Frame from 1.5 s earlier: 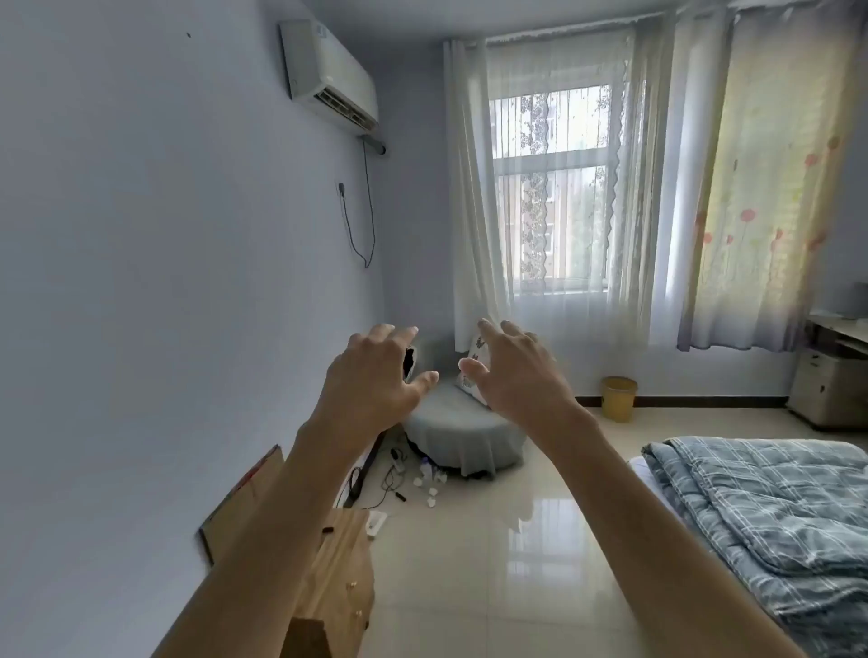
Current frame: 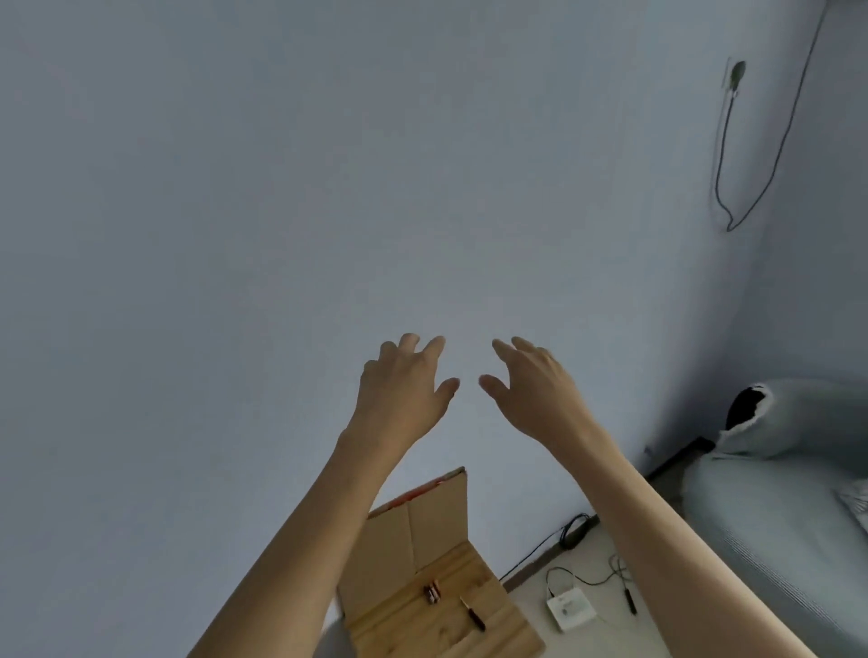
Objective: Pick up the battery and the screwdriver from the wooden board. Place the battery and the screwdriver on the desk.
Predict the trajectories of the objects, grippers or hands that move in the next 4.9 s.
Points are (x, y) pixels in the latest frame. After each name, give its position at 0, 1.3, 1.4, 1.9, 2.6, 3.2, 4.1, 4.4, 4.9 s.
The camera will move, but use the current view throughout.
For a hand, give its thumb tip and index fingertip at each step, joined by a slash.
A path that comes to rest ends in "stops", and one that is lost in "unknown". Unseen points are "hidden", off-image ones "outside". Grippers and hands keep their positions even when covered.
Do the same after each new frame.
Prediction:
bunch of orange and blue batteries: (433, 593) (433, 593) (433, 593) (433, 593) (436, 593) (436, 592) (445, 571) (458, 524) (555, 466)
small black-handled screwdriver: (473, 616) (473, 616) (473, 616) (473, 616) (474, 612) (472, 612) (470, 572) (484, 533) (584, 475)
left hand: (457, 375)/(439, 331) (439, 570)/(423, 544) (442, 587)/(427, 560) (451, 606)/(436, 573) (447, 598)/(433, 583) (448, 597)/(431, 584) (459, 576)/(441, 563) (473, 526)/(456, 519) (572, 479)/(553, 461)
right hand: (487, 373)/(502, 350) (469, 551)/(467, 533) (469, 567)/(468, 550) (466, 608)/(469, 591) (470, 609)/(478, 611) (470, 612)/(480, 613) (467, 567)/(476, 576) (481, 528)/(489, 536) (579, 471)/(588, 482)

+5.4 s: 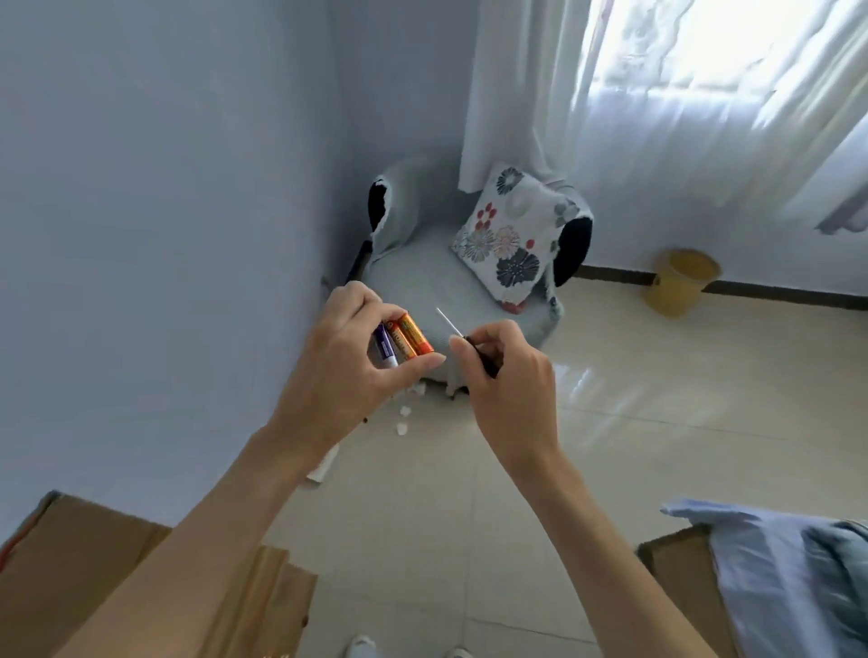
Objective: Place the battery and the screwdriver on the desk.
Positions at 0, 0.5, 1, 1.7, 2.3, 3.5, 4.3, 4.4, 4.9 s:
bunch of orange and blue batteries: (403, 339) (613, 215) (765, 161) outside outside outside outside outside outside
small black-handled screwdriver: (469, 342) (685, 237) (834, 196) outside outside outside outside outside outside
left hand: (438, 359)/(398, 316) (641, 238)/(616, 200) (785, 182)/(775, 158) outside outside outside outside outside outside
right hand: (457, 336)/(471, 346) (672, 224)/(682, 239) (828, 180)/(832, 198) outside outside outside outside outside outside

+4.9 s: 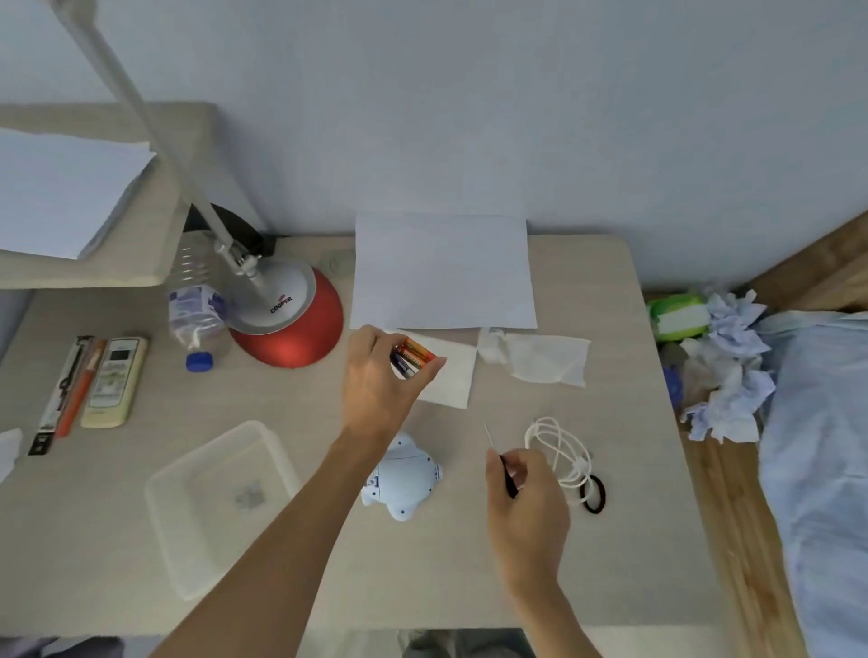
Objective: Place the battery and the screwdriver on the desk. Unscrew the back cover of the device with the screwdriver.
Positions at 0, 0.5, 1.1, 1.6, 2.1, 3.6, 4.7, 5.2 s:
small black-handled screwdriver: (503, 467) (490, 468) (489, 466) (495, 461) (474, 444) (491, 490) (477, 491) (476, 493)
pale blue animal-shaped device: (403, 478) (403, 478) (403, 478) (403, 464) (407, 465) (422, 491) stops
pale blue battery cover: (407, 478) (407, 478) (407, 478) (410, 462) (414, 461) (416, 487) (425, 488) (426, 488)
left hand: (440, 361)/(406, 346) (435, 372)/(408, 353) (434, 374)/(397, 341) (424, 497)/(399, 425) (417, 497)/(400, 438) (423, 515)/(416, 451) (434, 515)/(426, 458) (435, 516)/(426, 458)
right hand: (496, 455)/(504, 468) (484, 465)/(493, 474) (481, 463)/(491, 472) (494, 458)/(495, 466) (471, 440)/(477, 450) (483, 486)/(481, 492) (482, 495)/(482, 485) (475, 498)/(477, 483)

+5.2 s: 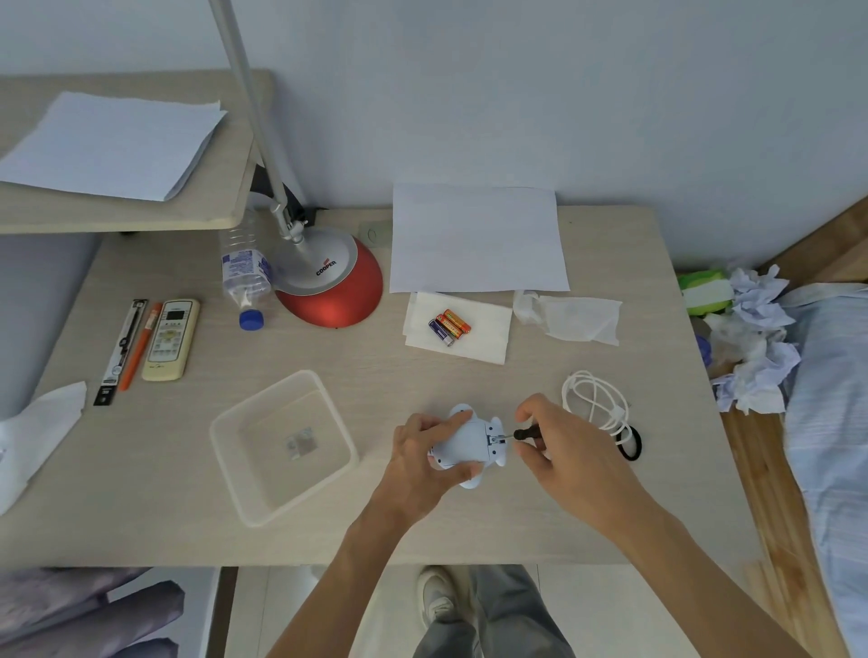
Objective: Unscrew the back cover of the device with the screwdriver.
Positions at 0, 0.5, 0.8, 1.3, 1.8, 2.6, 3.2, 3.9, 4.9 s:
left hand: (478, 463)/(468, 410) (477, 462)/(467, 411) (478, 462)/(466, 410) (477, 461)/(466, 410) (479, 463)/(465, 411) (476, 463)/(463, 411) (477, 463)/(464, 412) (473, 467)/(463, 410) (466, 466)/(491, 428)
right hand: (520, 439)/(522, 425) (521, 439)/(525, 432) (517, 441)/(522, 427) (524, 444)/(526, 436) (519, 437)/(529, 439) (506, 440)/(522, 434) (514, 443)/(519, 437) (516, 442)/(517, 438) (540, 446)/(548, 441)

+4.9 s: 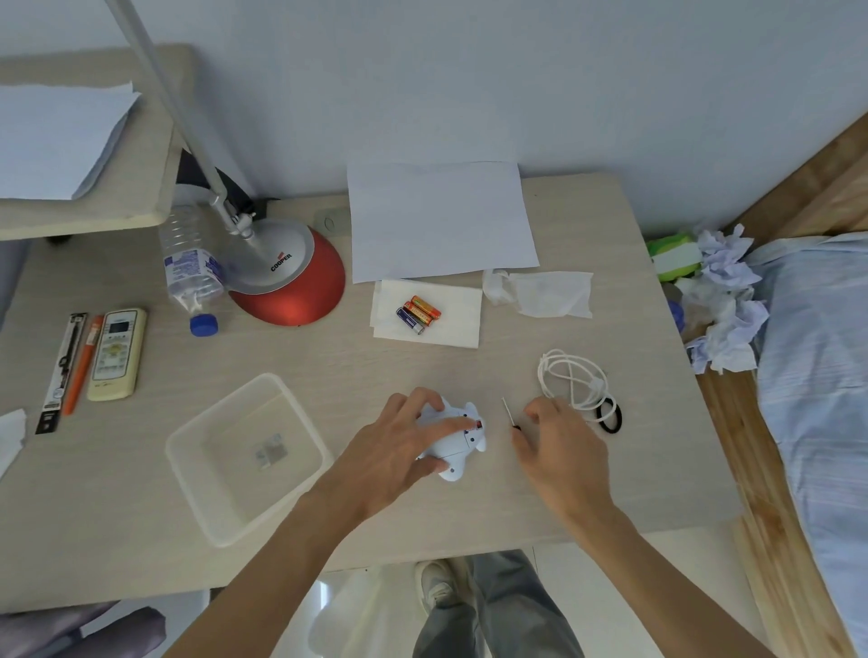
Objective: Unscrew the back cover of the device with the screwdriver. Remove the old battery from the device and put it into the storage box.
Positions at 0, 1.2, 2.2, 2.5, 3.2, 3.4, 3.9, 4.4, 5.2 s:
pale blue battery cover: (448, 441) (446, 442) (438, 439) (413, 451) (366, 500) stops
left hand: (446, 457)/(469, 415) (449, 461)/(469, 418) (447, 458)/(441, 412) (426, 471)/(415, 424) (375, 513)/(362, 465) (390, 521)/(377, 470) (445, 458)/(450, 413) (447, 463)/(452, 419) (453, 461)/(460, 418)
right hand: (521, 428)/(528, 422) (465, 464)/(452, 416) stops

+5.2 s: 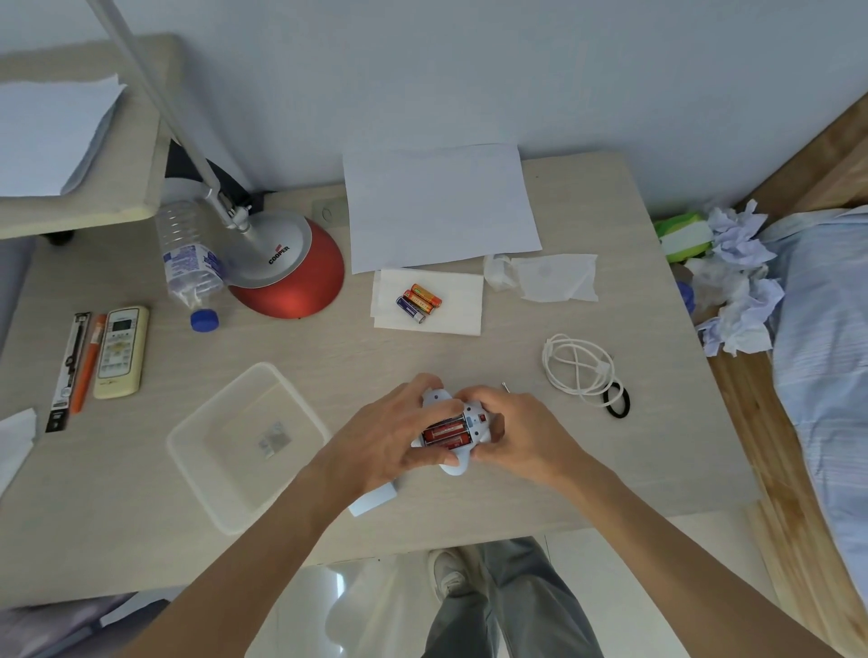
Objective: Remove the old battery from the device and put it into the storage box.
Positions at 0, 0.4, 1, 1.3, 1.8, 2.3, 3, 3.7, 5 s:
dark blue and white battery: hidden (451, 416) (432, 413) (279, 430) (281, 443) (282, 451) stops
left hand: (457, 450)/(463, 407) (449, 427)/(452, 402) (431, 413)/(436, 403) (289, 439)/(286, 424) (286, 445)/(285, 435) (455, 472)/(427, 402) (450, 464)/(433, 402) (447, 461)/(433, 397) (450, 444)/(446, 414)
right hand: (465, 451)/(456, 405) (462, 451)/(456, 406) (462, 449)/(457, 408) (461, 453)/(456, 408) (461, 454)/(454, 408) (460, 454)/(458, 406) (488, 450)/(458, 394) (482, 442)/(438, 411) (469, 451)/(458, 405)

